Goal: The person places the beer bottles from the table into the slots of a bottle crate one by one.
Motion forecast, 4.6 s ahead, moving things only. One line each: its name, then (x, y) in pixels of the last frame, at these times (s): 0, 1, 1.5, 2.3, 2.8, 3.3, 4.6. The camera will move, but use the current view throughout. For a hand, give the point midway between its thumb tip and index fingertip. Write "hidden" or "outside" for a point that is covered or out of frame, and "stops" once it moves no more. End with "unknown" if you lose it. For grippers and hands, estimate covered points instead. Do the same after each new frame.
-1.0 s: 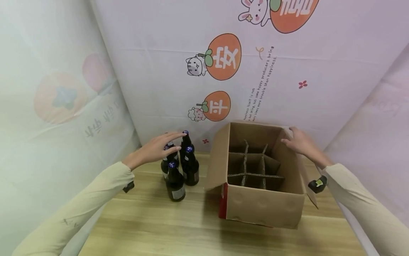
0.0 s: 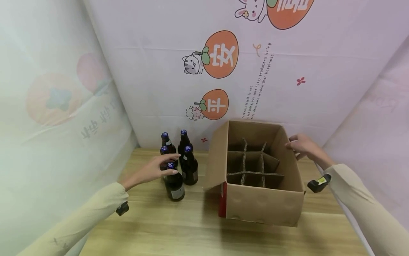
brown beer bottle with blue cap: (174, 183) (175, 182) (176, 186) (173, 168) (170, 141) (182, 123) (225, 112)
left hand: (182, 163) (179, 164) (176, 163) (171, 142) (165, 114) (177, 91) (225, 79)
right hand: (290, 146) (290, 144) (290, 145) (290, 144) (290, 144) (286, 143) (283, 141)

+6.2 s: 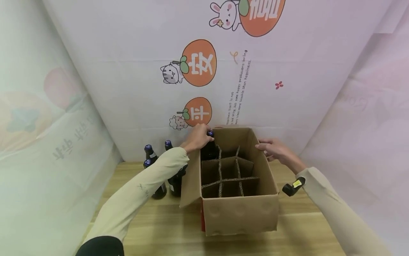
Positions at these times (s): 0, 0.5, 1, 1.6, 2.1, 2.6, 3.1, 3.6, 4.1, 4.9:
left hand: (217, 138) (217, 147) (222, 145) (224, 129) (209, 127) (195, 130) (184, 137) (174, 143) (165, 150) (156, 161)

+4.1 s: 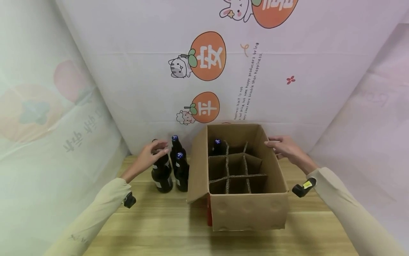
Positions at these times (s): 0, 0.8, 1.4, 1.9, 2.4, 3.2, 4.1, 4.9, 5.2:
brown beer bottle with blue cap: (162, 176) (162, 176) (162, 177) (161, 176) (162, 176) (160, 175) (160, 158) (174, 131) (183, 123)
left hand: (172, 146) (163, 157) (163, 160) (163, 159) (162, 159) (158, 152) (155, 133) (164, 102) (172, 92)

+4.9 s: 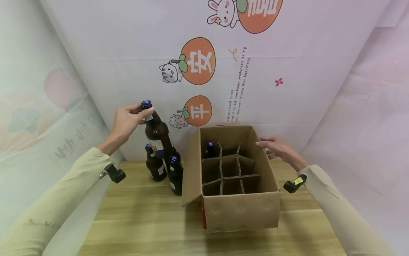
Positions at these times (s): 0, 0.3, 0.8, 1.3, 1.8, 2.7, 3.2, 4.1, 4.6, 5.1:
brown beer bottle with blue cap: (157, 132) (166, 124) (188, 116) (201, 114) (218, 118) (228, 132) (236, 133) (233, 142) (230, 149) (228, 152)
left hand: (155, 106) (163, 96) (186, 88) (200, 86) (215, 94) (233, 109) (251, 114) (241, 137) (239, 147) (241, 144)

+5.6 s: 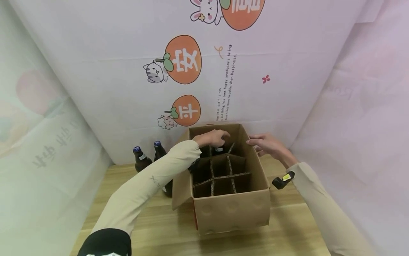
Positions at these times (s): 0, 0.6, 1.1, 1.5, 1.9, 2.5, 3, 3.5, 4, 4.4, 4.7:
brown beer bottle with blue cap: (142, 162) (142, 162) (142, 162) (142, 162) (142, 162) (142, 162) (142, 162) (132, 167) (134, 165) stops
left hand: (231, 138) (221, 126) (198, 122) (181, 124) (168, 126) (153, 131) (147, 141) (146, 149) stops

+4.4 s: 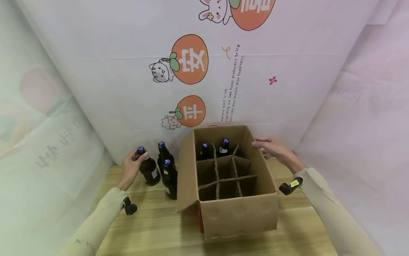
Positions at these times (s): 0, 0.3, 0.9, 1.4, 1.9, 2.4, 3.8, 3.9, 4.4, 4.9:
brown beer bottle with blue cap: (148, 168) (149, 168) (146, 169) (140, 165) (134, 156) (137, 147) (189, 126) (194, 126) (208, 131) (212, 152)
left hand: (150, 151) (149, 150) (142, 147) (135, 141) (131, 130) (135, 120) (175, 90) (179, 90) (203, 99) (213, 124)

